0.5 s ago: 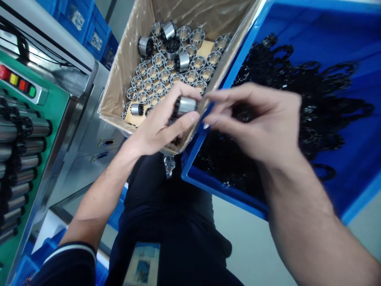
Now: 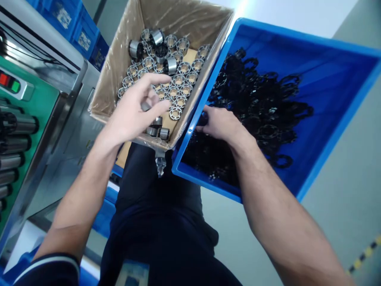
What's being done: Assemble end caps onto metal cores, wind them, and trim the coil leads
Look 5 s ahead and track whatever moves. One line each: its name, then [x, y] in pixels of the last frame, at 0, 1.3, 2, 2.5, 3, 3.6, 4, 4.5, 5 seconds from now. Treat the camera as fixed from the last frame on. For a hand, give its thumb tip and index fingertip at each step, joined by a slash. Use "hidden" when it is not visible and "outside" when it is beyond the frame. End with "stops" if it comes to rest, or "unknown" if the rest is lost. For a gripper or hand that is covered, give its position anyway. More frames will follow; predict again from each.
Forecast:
silver cylindrical metal core: [146, 105] [124, 103] [124, 103] [124, 103] [124, 103] [124, 103] [124, 103] [124, 103] hidden
silver cylindrical metal core: hidden [178, 109] [182, 113] [173, 94] [177, 103] [179, 105] [180, 106] [182, 108] [135, 100]
black plastic end cap: hidden [187, 110] [190, 112] [168, 94] hidden hidden hidden hidden hidden
black plastic end cap: hidden hidden hidden [193, 99] [185, 101] [189, 102] [188, 104] [196, 108] hidden
left hand: [171, 105]/[170, 84] [188, 98]/[195, 90] [189, 98]/[202, 98] [173, 81]/[181, 76] [179, 85]/[186, 94] [177, 90]/[192, 93] [180, 94]/[193, 95] [182, 98]/[195, 97] [144, 105]/[144, 98]
right hand: [195, 128]/[195, 115] [178, 118]/[182, 97] [182, 109]/[187, 102] [191, 100]/[189, 99] [177, 117]/[186, 91] [180, 113]/[192, 95] [178, 120]/[192, 102] [178, 118]/[196, 104] [164, 130]/[168, 103]

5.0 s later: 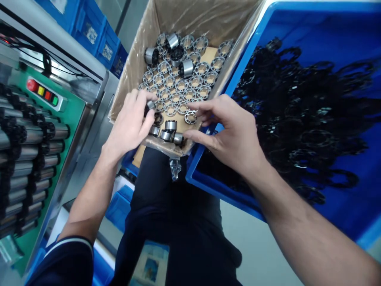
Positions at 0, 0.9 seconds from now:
left hand: [159, 112]/[160, 104] [109, 244]/[116, 230]
right hand: [179, 137]/[183, 109] [183, 118]/[190, 110]

